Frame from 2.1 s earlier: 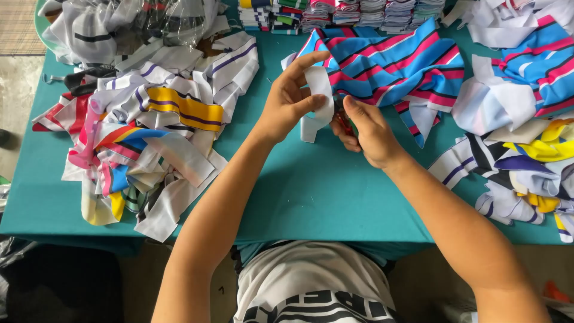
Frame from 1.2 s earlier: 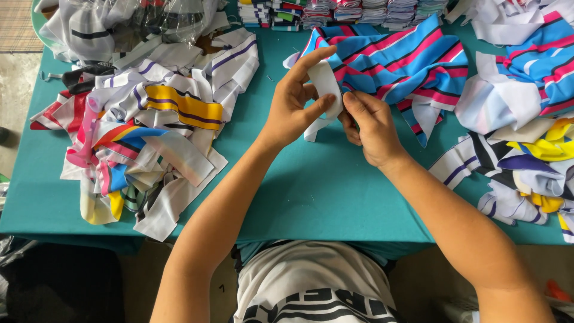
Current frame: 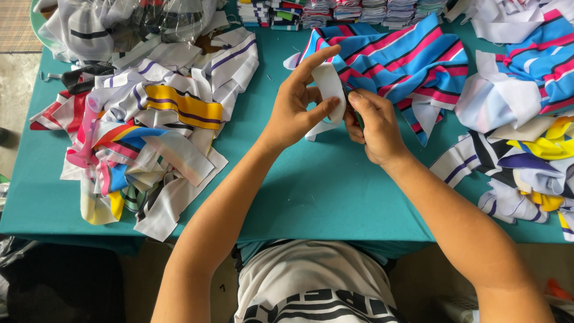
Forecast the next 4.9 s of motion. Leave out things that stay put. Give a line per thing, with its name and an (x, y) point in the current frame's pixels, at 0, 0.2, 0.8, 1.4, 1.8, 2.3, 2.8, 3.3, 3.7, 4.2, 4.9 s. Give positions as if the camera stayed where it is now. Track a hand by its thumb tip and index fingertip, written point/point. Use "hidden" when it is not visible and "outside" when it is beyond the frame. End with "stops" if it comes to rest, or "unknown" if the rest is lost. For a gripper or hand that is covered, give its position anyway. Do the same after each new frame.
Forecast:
blue and pink striped fabric with white edge: (392, 66) (393, 64) (391, 66) (392, 64) (391, 66) (380, 70) (383, 85) (379, 79) (386, 84) (401, 76) (392, 78)
small thread snips: (355, 113) (356, 112) (356, 113) (358, 112) (358, 113) (415, 78) (432, 85) (424, 70) (400, 80) (354, 84) (342, 103)
left hand: (339, 99)/(336, 52) (341, 101)/(341, 52) (342, 105)/(343, 56) (344, 110)/(346, 56) (341, 111)/(344, 57) (301, 70)/(308, 58) (314, 84)/(321, 80) (316, 88)/(317, 63) (309, 92)/(311, 61) (334, 95)/(334, 63) (328, 93)/(327, 54)
right hand: (351, 96)/(351, 119) (352, 95)/(349, 116) (353, 95)/(350, 116) (354, 94)/(352, 117) (352, 94)/(354, 118) (404, 82)/(413, 69) (414, 84)/(438, 73) (402, 70)/(424, 54) (396, 85)/(398, 70) (365, 78)/(345, 98) (348, 95)/(349, 119)

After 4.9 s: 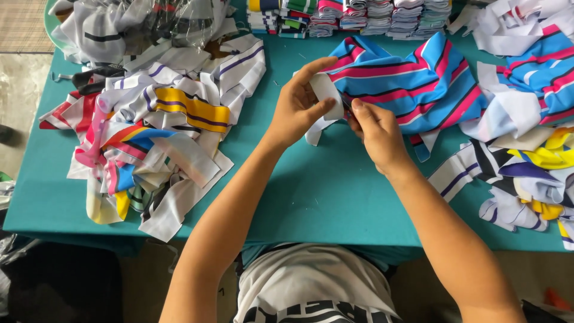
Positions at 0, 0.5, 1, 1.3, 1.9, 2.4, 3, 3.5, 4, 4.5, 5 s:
left hand: (336, 100)/(336, 62) (338, 102)/(339, 64) (338, 100)/(339, 64) (338, 99)/(335, 61) (341, 101)/(339, 63) (343, 102)/(342, 63) (343, 104)/(342, 65) (345, 108)/(346, 65) (346, 111)/(348, 69) stops

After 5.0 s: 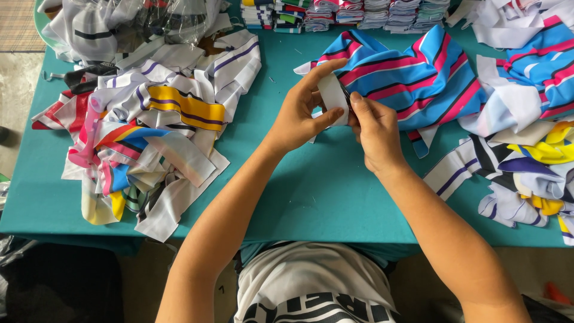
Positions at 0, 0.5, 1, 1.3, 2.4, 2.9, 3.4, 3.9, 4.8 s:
blue and pink striped fabric with white edge: (400, 80) (400, 81) (399, 80) (396, 78) (393, 78) (393, 83) (382, 86) stops
small thread snips: (350, 104) (349, 104) (351, 105) (375, 96) (482, 73) (392, 98) (412, 83) (380, 92) (387, 87)
left hand: (344, 110)/(346, 64) (346, 113)/(346, 65) (344, 114)/(345, 63) (337, 102)/(331, 59) (287, 63)/(292, 35) (330, 116)/(334, 59) (305, 85)/(283, 54) (322, 101)/(305, 105) (321, 78)/(322, 98)
right hand: (355, 96)/(355, 122) (354, 96)/(353, 122) (356, 95)/(355, 122) (377, 84)/(370, 103) (479, 53)/(482, 59) (384, 99)/(382, 91) (403, 76)/(413, 63) (381, 89)/(380, 82) (386, 81)/(388, 76)

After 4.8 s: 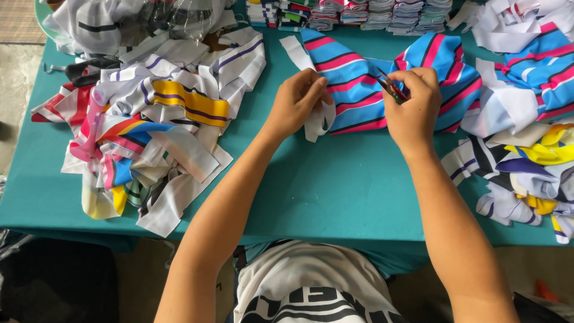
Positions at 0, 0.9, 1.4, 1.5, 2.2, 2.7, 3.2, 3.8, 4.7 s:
blue and pink striped fabric with white edge: (386, 86) (390, 83) (391, 86) (389, 86) (395, 88) stops
small thread snips: (391, 88) (381, 93) (346, 108) (344, 113) (357, 103) (349, 107) stops
left hand: (327, 77)/(327, 96) (330, 98)/(318, 62) (328, 89)/(300, 37) (329, 91)/(294, 35) (332, 89)/(314, 38) (341, 102)/(327, 41) (341, 100)/(323, 40) (343, 97)/(320, 37) (345, 101)/(325, 40)
right hand: (390, 82)/(392, 76) (372, 88)/(370, 86) (353, 104)/(331, 118) (348, 104)/(329, 119) (369, 100)/(359, 130) (355, 101)/(354, 130) stops

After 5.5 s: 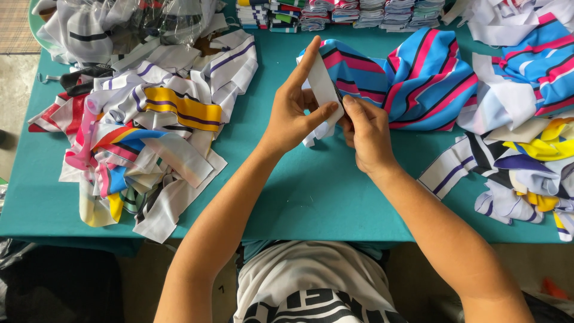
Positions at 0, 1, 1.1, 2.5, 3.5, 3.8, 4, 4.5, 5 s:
small thread snips: (342, 103) (347, 105) (348, 106) (353, 109) (431, 73) (415, 81) (366, 93) (360, 88) (339, 113)
left hand: (338, 103)/(316, 40) (345, 110)/(326, 46) (345, 110)/(326, 45) (352, 119)/(339, 53) (300, 76)/(296, 40) (323, 86)/(316, 61) (312, 83)/(315, 57) (303, 74)/(316, 58) (319, 81)/(316, 55)
right hand: (346, 98)/(348, 124) (350, 97)/(351, 121) (350, 97)/(351, 121) (355, 92)/(347, 111) (421, 62)/(424, 60) (391, 68)/(405, 61) (357, 102)/(368, 94) (359, 91)/(344, 90) (346, 101)/(326, 125)

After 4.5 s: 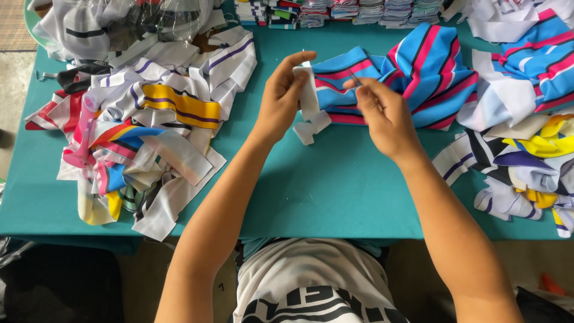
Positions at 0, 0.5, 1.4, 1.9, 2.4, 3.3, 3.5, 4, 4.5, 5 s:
small thread snips: (361, 86) (340, 112) (339, 107) (340, 105) (340, 105) (341, 104) (340, 103) (342, 102) stops
left hand: (302, 72)/(315, 56) (320, 79)/(315, 53) (333, 97)/(313, 42) (335, 100)/(317, 44) (336, 100)/(316, 43) (339, 104)/(321, 46) (337, 102)/(318, 44) (339, 105)/(323, 48) (342, 108)/(328, 49) (344, 111)/(331, 51)
right hand: (359, 90)/(344, 88) (346, 99)/(326, 124) (345, 97)/(339, 122) (346, 94)/(347, 124) (346, 95)/(346, 123) (346, 95)/(351, 123) (346, 95)/(350, 123) (348, 94)/(351, 122) stops

